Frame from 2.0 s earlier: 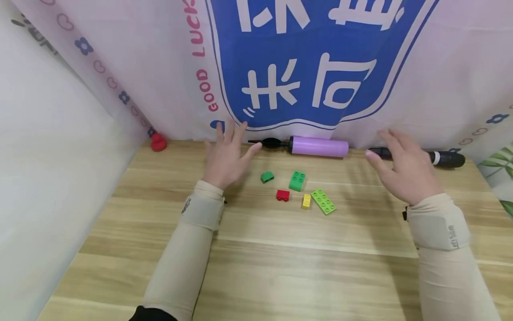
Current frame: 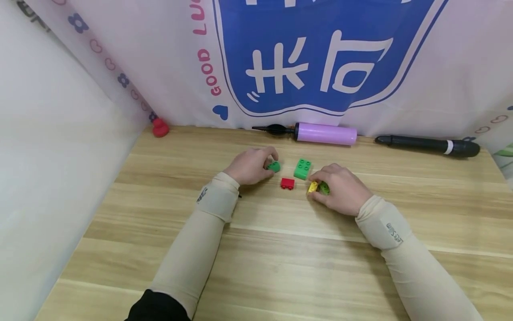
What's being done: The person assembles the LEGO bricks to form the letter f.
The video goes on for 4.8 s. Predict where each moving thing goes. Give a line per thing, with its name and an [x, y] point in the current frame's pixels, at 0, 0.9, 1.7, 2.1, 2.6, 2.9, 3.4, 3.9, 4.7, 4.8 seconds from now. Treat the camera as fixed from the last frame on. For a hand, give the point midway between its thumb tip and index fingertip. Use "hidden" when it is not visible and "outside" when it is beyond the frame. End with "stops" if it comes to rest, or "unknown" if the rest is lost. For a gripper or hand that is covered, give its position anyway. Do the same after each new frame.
small dark green brick: [274, 167] [275, 170] [278, 173] [279, 174] stops
small yellow brick: [313, 187] [324, 168] [319, 150] [321, 134] [304, 141] [296, 149] [293, 158] [292, 161] [286, 168] [285, 167]
left hand: [270, 167] [269, 171] [270, 174] [272, 175] [271, 176] stops
right hand: [302, 188] [316, 167] [314, 150] [314, 133] [299, 141] [290, 149] [284, 159] [283, 162] [278, 169] [278, 169]

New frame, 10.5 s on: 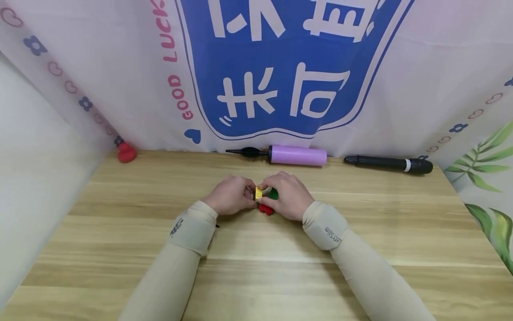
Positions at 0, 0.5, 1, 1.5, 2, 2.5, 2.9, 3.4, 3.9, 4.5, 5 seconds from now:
right hand: [252, 195] [253, 196] [252, 195] [252, 194] [262, 185] [275, 184] [289, 195] [294, 211] [298, 213] [296, 212] [296, 209]

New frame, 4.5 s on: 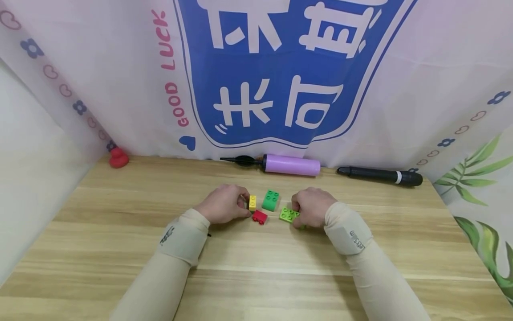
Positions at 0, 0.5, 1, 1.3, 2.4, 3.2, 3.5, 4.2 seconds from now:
flat lime green brick: [291, 216] [291, 214] [281, 215] [277, 212] [268, 197] [265, 186] stops
right hand: [289, 220] [290, 218] [277, 218] [272, 215] [262, 200] [259, 187] [257, 188] [255, 190]

